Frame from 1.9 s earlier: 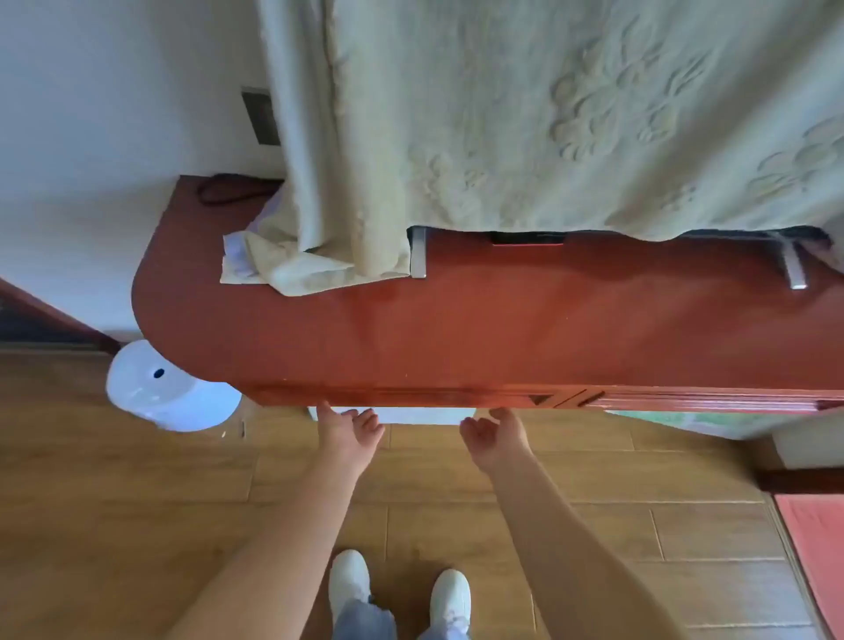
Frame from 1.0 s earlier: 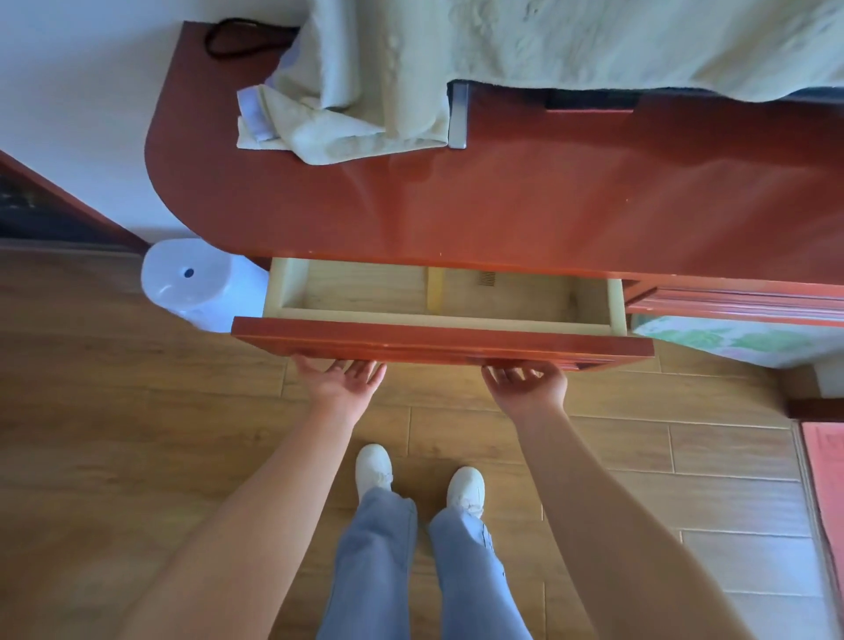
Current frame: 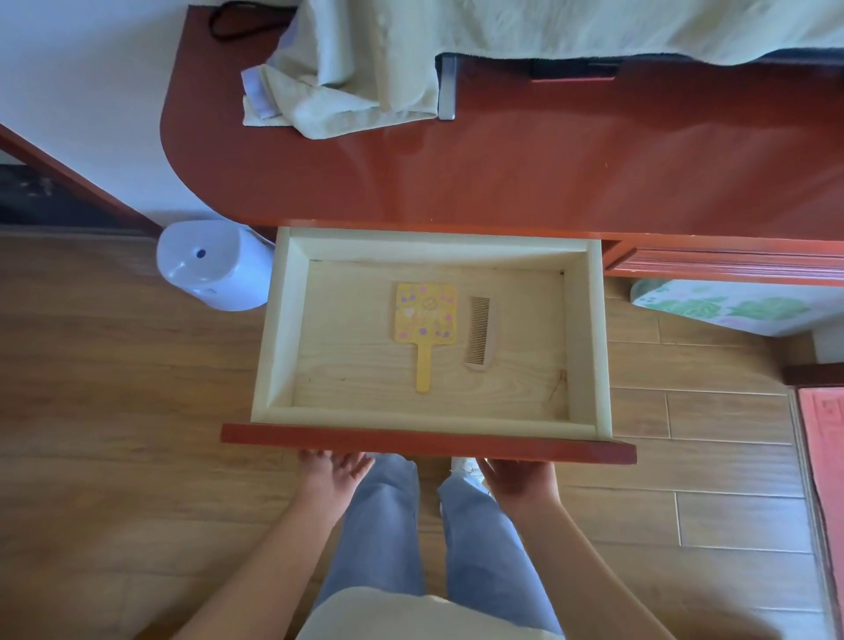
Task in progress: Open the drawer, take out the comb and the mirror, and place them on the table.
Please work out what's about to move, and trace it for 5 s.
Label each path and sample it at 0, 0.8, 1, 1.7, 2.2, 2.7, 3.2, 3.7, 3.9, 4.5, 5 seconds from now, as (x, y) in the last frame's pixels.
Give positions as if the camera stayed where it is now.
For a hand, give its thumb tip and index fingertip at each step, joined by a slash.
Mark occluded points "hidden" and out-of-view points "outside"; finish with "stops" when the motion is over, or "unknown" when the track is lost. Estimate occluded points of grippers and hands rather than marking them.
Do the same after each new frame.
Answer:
wooden drawer with red front: (429, 443) (432, 445) (432, 445) (432, 445) (432, 445) (432, 445) (432, 445) (430, 442) (432, 433) (435, 305) (439, 260)
yellow hand mirror: (425, 323) (425, 323) (433, 300) (439, 316) (457, 190) (468, 157) (463, 165) stops
cream comb: (481, 331) (481, 331) (490, 304) (486, 318) (538, 189) (539, 169) (534, 175) stops
left hand: (304, 454)/(330, 440) (444, 346)/(411, 341) (427, 356)/(405, 346) (436, 377)/(438, 376) (441, 257)/(450, 259) (455, 205)/(459, 214) (467, 238)/(447, 236) (408, 455)/(378, 378) (410, 448)/(369, 362) (417, 309)/(384, 221) (418, 244)/(378, 179)
right hand: (513, 456)/(505, 452) (480, 336)/(504, 340) (474, 344)/(510, 341) (486, 351)/(488, 341) (538, 234)/(545, 210) (544, 190)/(545, 180) (538, 240)/(547, 217) (488, 453)/(529, 393) (487, 438)/(539, 379) (486, 311)/(554, 237) (503, 247)/(568, 199)

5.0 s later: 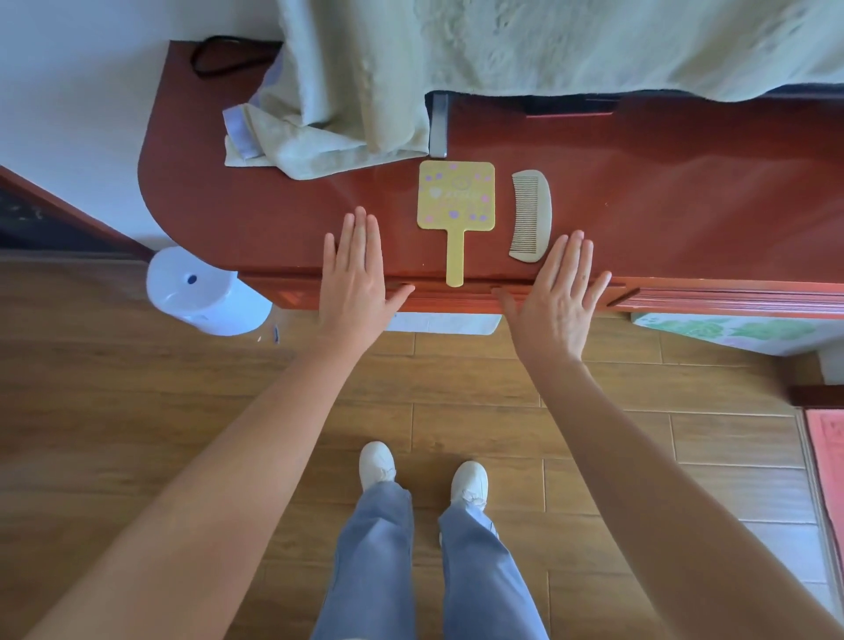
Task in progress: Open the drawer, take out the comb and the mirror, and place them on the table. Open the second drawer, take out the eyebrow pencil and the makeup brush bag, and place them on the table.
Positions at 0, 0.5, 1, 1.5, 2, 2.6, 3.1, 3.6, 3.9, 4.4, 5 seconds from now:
wooden drawer with red front: (433, 298) (416, 292) stops
wooden drawer with red front: (732, 301) (732, 301) (732, 301) (732, 301) (732, 301) (732, 301) (743, 302) (754, 304) (772, 329) (817, 467) outside
left hand: (410, 286)/(367, 220) (454, 295)/(421, 227) (657, 405)/(638, 297) outside outside/(831, 347) (722, 335)/(685, 343) (676, 305)/(671, 303) (679, 319)/(678, 309) (675, 359)/(663, 339) (694, 483)/(688, 453) (774, 534)/(758, 553)
right hand: (500, 289)/(567, 240) (533, 316)/(594, 266) (707, 412)/(817, 362) outside outside (817, 361)/(799, 345) (803, 318)/(819, 316) (821, 325)/(805, 306) (828, 360)/(825, 346) outside outside/(843, 539)

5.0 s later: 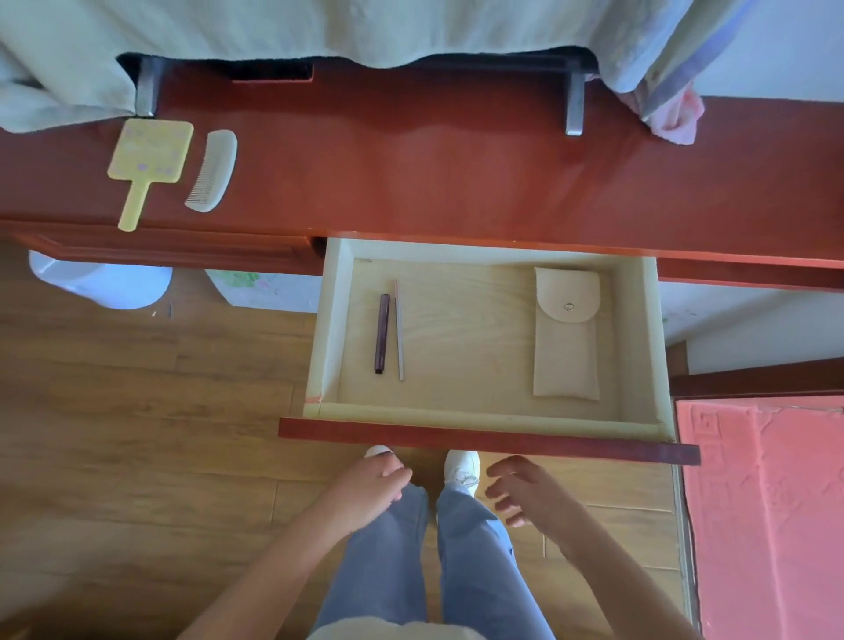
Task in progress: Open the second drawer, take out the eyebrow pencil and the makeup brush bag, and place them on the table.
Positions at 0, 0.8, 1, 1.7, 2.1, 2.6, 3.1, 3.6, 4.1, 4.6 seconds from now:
dark eyebrow pencil: (381, 334) (380, 313) (382, 315) (376, 201) (363, 171) stops
thin pale pink makeup brush: (398, 331) (397, 325) (395, 323) (435, 203) (416, 175) (424, 175) stops
cream makeup brush bag: (567, 334) (567, 334) (567, 334) (567, 334) (567, 334) (567, 334) (564, 330) (564, 333) (576, 343) (572, 185)
left hand: (408, 469)/(404, 489) (379, 333)/(374, 334) (384, 330)/(375, 334) (381, 208)/(368, 215) (371, 172)/(352, 175) (406, 171)/(393, 171) (532, 329)/(523, 321) (543, 344)/(534, 332) (542, 356)/(530, 339) (534, 207)/(533, 183)
right hand: (501, 483)/(484, 478) (401, 337)/(413, 343) (404, 338)/(416, 346) (432, 220)/(437, 236) (414, 186)/(423, 199) (462, 206)/(466, 220) (587, 342)/(596, 342) (587, 346)/(593, 346) (586, 358)/(593, 346) (583, 206)/(587, 197)

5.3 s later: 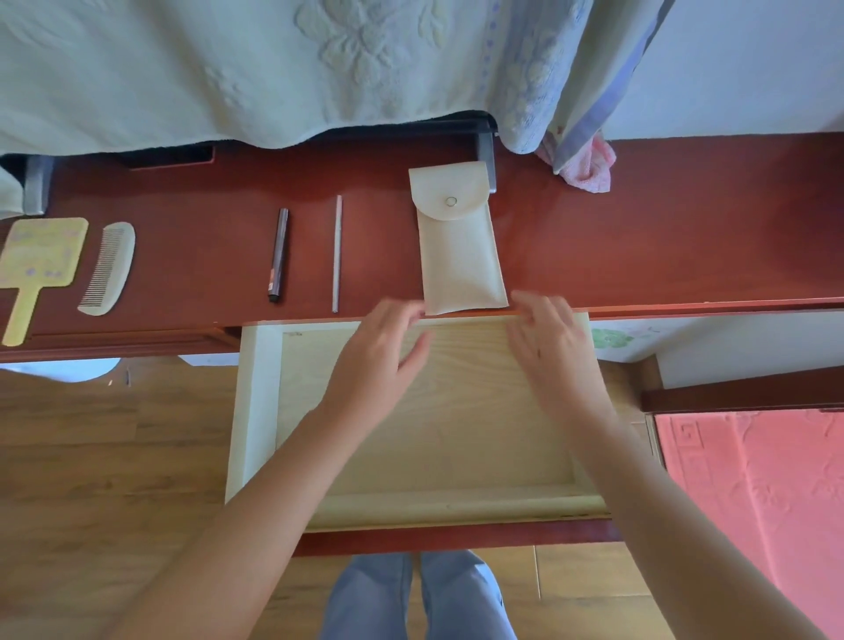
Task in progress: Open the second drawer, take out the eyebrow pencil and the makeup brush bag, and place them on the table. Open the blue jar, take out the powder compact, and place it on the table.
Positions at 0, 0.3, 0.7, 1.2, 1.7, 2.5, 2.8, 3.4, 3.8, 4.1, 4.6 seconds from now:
wooden drawer with red front: (435, 538) (435, 538) (423, 517) (417, 392) (415, 343) (434, 346) (434, 346) hidden hidden hidden hidden
left hand: (430, 331)/(424, 310) (398, 538)/(369, 461) (388, 532)/(329, 440) (382, 400)/(318, 318) (378, 344)/(316, 286) (417, 327)/(375, 254) (602, 332)/(583, 188) outside outside outside outside
right hand: (509, 321)/(512, 296) (493, 518)/(514, 463) (480, 513)/(532, 446) (472, 395)/(532, 316) (467, 339)/(523, 281) (524, 338)/(580, 290) (700, 355)/(821, 315) outside outside outside outside

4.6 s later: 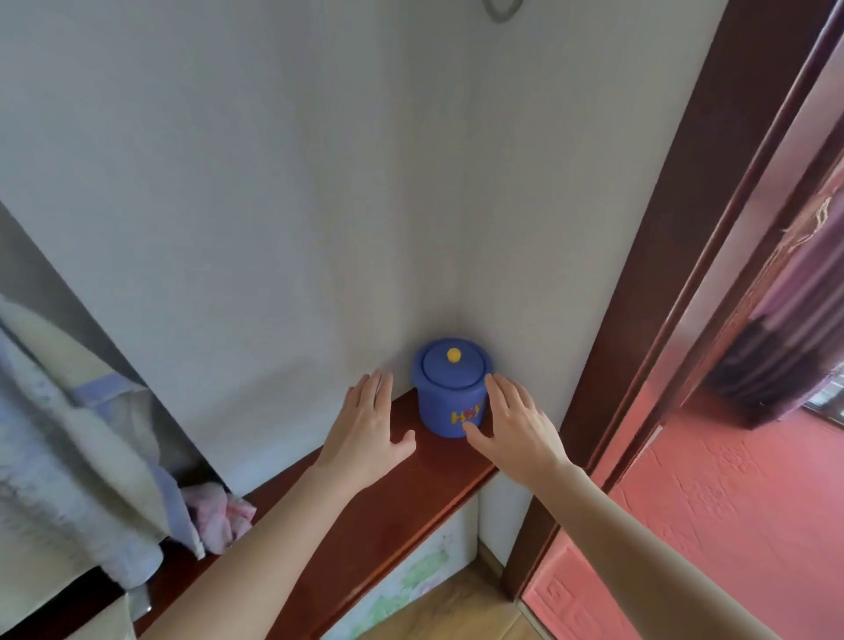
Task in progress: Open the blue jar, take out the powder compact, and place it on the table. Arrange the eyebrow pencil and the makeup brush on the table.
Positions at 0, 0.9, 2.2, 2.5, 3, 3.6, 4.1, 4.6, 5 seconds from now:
blue jar lid with yellow knob: (452, 362) (448, 359) (502, 325) (477, 326) (446, 355) (437, 349) (437, 351) (437, 351) hidden
round white powder compact: hidden hidden (461, 369) (413, 334) (370, 456) (362, 475) (359, 469) stops
left hand: (413, 427)/(385, 368) (414, 371)/(399, 332) (456, 361)/(458, 356) (411, 323)/(411, 322) (366, 434)/(367, 442) (357, 453)/(352, 454) (327, 446)/(295, 447) (207, 569)/(121, 606) outside
right hand: (465, 416)/(490, 368) (446, 354)/(455, 347) (518, 326)/(510, 320) (491, 326)/(485, 322) (454, 359)/(455, 354) (438, 352)/(441, 342) (349, 411)/(349, 409) (218, 536)/(191, 493) outside

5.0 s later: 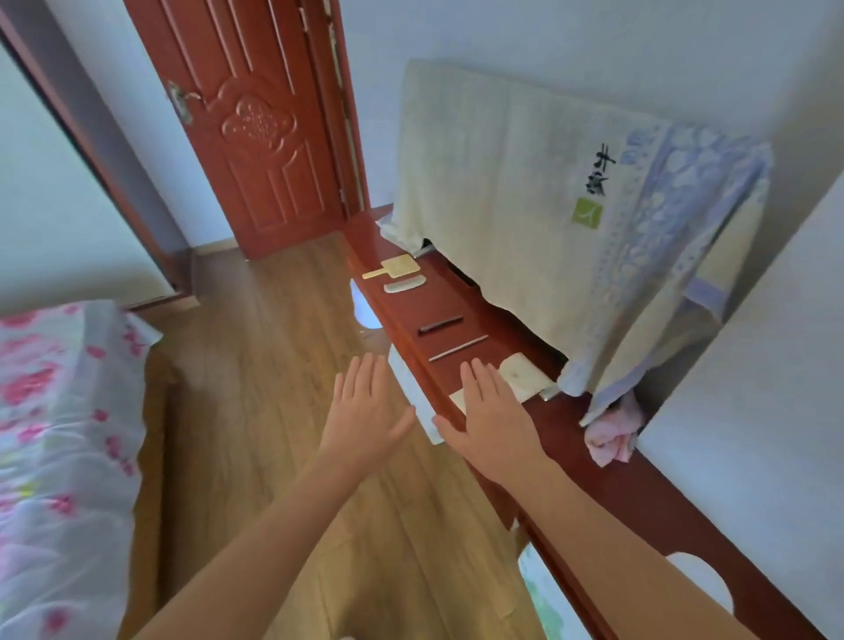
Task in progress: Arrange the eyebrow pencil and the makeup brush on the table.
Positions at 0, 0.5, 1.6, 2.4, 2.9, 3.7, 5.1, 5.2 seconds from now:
left hand: (411, 398)/(378, 348) (252, 424)/(221, 379) (303, 287)/(304, 253) (361, 286)/(386, 260) (405, 302)/(426, 281) (440, 298)/(440, 312) (430, 301)/(434, 299) (431, 303)/(433, 297)
right hand: (436, 415)/(468, 387) (275, 428)/(323, 395) (312, 290)/(352, 268) (359, 292)/(398, 294) (400, 308)/(436, 309) (431, 312)/(436, 320) stops

